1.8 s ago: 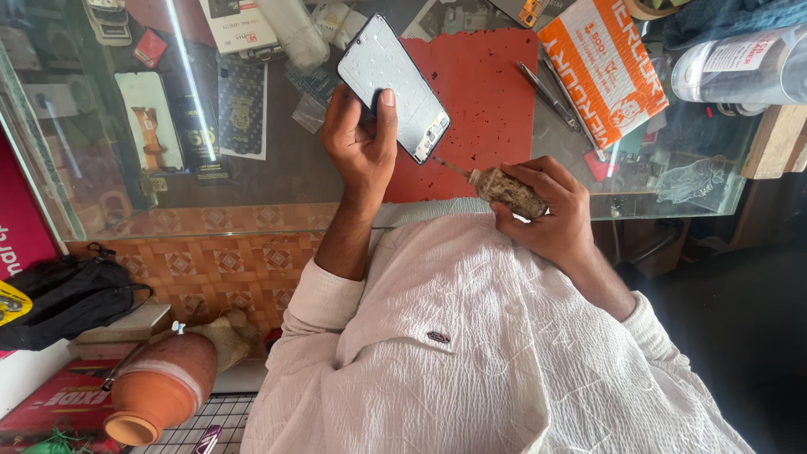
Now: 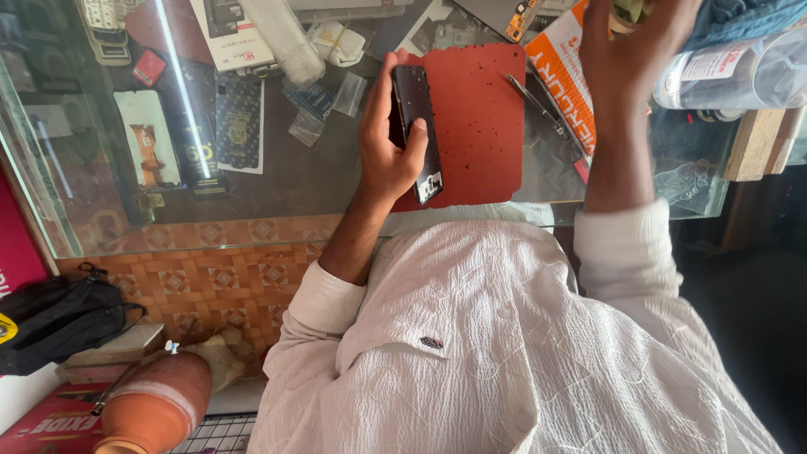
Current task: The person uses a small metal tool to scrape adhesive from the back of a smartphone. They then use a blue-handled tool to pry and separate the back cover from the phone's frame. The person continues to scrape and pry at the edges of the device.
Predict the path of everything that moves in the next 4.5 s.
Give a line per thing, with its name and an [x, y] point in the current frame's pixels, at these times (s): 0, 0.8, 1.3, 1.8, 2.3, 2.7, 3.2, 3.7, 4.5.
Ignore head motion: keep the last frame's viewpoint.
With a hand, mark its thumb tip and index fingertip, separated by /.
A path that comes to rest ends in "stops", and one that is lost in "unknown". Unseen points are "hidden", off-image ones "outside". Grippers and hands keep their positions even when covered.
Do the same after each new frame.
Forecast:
metal tweezers: [533, 101] [451, 79] [452, 82] [453, 79] [450, 102] [453, 136] [465, 196] [487, 135] [465, 101]
right hand: [604, 20]/outside [452, 88]/[437, 70] [447, 91]/[432, 69] [450, 91]/[435, 74] [457, 107]/[443, 97] [461, 141]/[447, 131] [473, 196]/[453, 187] [479, 138]/[469, 120] [446, 87]/[444, 81]

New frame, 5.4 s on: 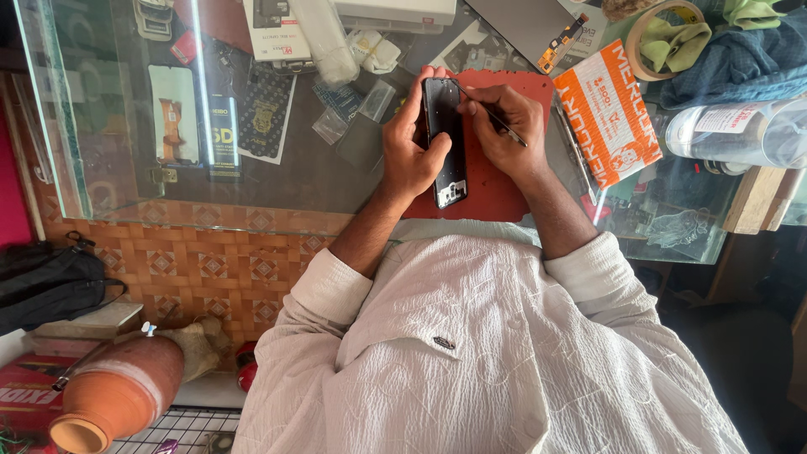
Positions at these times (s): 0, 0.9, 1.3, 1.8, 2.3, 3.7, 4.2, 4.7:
metal tweezers: [493, 117] [492, 123] [499, 152] [526, 182] [494, 118] [505, 130] [521, 191] [494, 121]
right hand: [475, 103]/[472, 93] [476, 107]/[474, 100] [481, 146]/[478, 141] [502, 169]/[498, 163] [479, 106]/[479, 96] [487, 131]/[486, 131] [493, 185]/[492, 179] [478, 109]/[479, 106]

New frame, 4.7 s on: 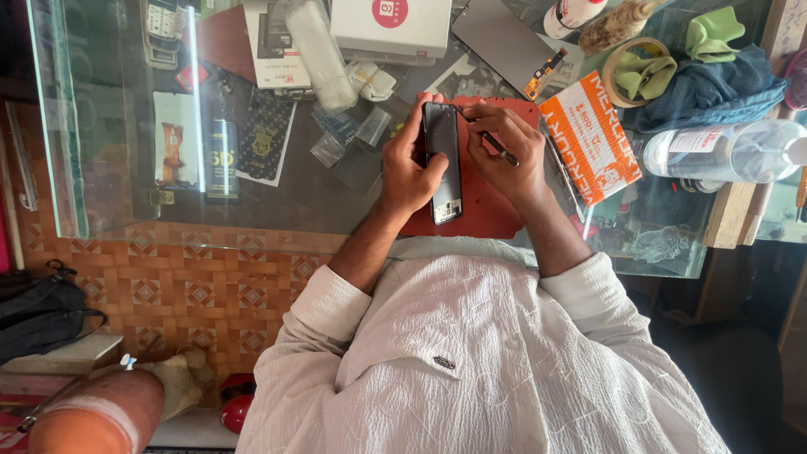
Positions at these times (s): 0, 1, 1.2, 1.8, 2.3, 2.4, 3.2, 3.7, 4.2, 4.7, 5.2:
metal tweezers: [489, 139] [482, 145] [486, 139] [491, 119] [494, 128] [494, 140] [493, 156] [494, 101] stops
right hand: [473, 128]/[475, 125] [468, 136]/[471, 131] [471, 133]/[474, 128] [474, 116]/[479, 111] [473, 124]/[479, 123] [474, 136]/[478, 134] [475, 155]/[480, 153] [471, 101]/[479, 101] stops

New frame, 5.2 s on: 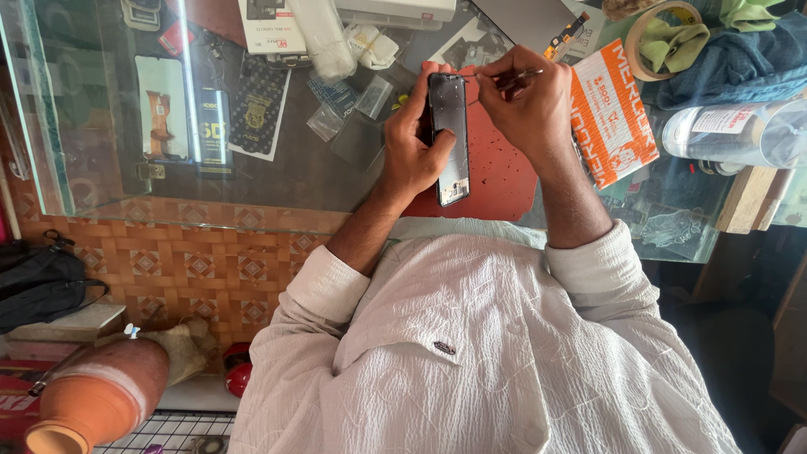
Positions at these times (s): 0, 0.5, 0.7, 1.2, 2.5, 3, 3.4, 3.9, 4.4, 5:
metal tweezers: [504, 76] [505, 129] [510, 177] [566, 160] [528, 151] stops
clear plastic spray bottle: [738, 132] [738, 132] [738, 132] [738, 132] [738, 132] [729, 106] [724, 112] stops
right hand: [480, 73]/[488, 73] [484, 128]/[490, 128] [488, 174]/[490, 173] [545, 151]/[548, 143] [736, 157]/[797, 157] [678, 112]/[737, 105] [775, 166]/[801, 125] outside outside [511, 78]/[523, 68]

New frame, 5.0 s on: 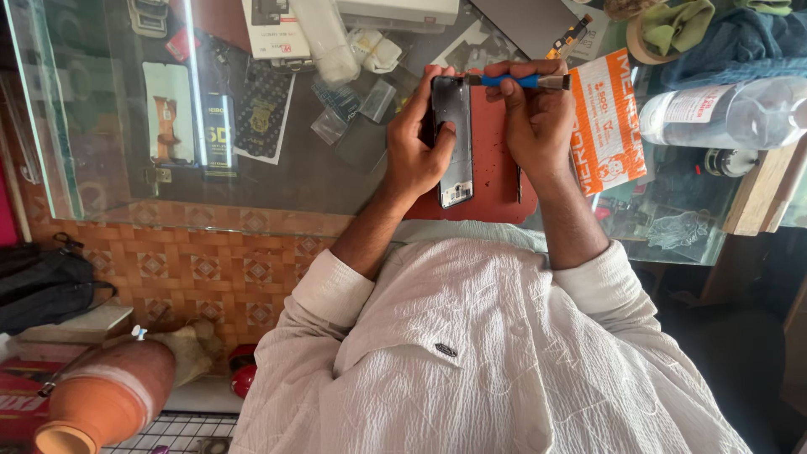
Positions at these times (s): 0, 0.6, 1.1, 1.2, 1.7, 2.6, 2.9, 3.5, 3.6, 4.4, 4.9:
blue-handled brush tool: [514, 81] [512, 81] [512, 133] [508, 138] [516, 128] [503, 148] [507, 150] [515, 74] [510, 81] [514, 123] [562, 177]
left hand: [444, 125]/[432, 65] [447, 123]/[434, 64] [446, 121]/[434, 65] [445, 121]/[433, 65] [444, 120]/[432, 64] [448, 118]/[433, 64] [451, 118]/[435, 63] [448, 120]/[434, 64] [448, 121]/[434, 64] [450, 118]/[434, 62] [461, 117]/[435, 62]
right hand: [506, 82]/[517, 72] [504, 82]/[512, 73] [502, 133]/[509, 124] [500, 136]/[506, 128] [503, 140]/[510, 133] [498, 144]/[503, 136] [499, 148]/[503, 143] [495, 74]/[508, 69] [494, 75]/[507, 71] [506, 126]/[514, 122] [547, 180]/[562, 174]

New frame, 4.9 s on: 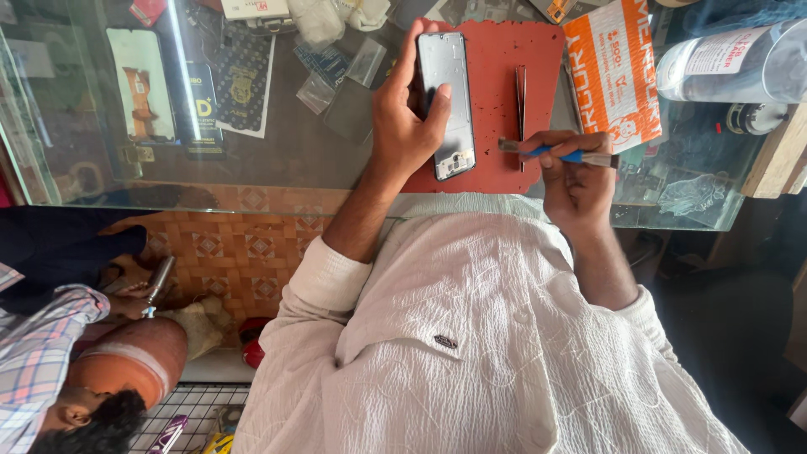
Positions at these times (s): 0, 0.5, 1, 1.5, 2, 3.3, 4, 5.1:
smartphone body: [445, 105] [437, 99] [441, 119] [441, 123] [441, 123] [434, 110] [440, 119] [407, 115]
blue-handled brush tool: [557, 153] [553, 132] [527, 109] [525, 114] [520, 142] [515, 102] [515, 140] [577, 110]
left hand: [446, 86]/[415, 22] [438, 108]/[397, 90] [445, 129]/[401, 67] [444, 133]/[402, 74] [446, 135]/[404, 80] [436, 123]/[393, 61] [443, 128]/[405, 68] [392, 105]/[366, 59]
right hand: [541, 156]/[556, 150] [544, 132]/[551, 116] [521, 108]/[524, 96] [518, 115]/[522, 106] [515, 139]/[518, 130] [511, 106]/[512, 97] [507, 145]/[512, 137] outside

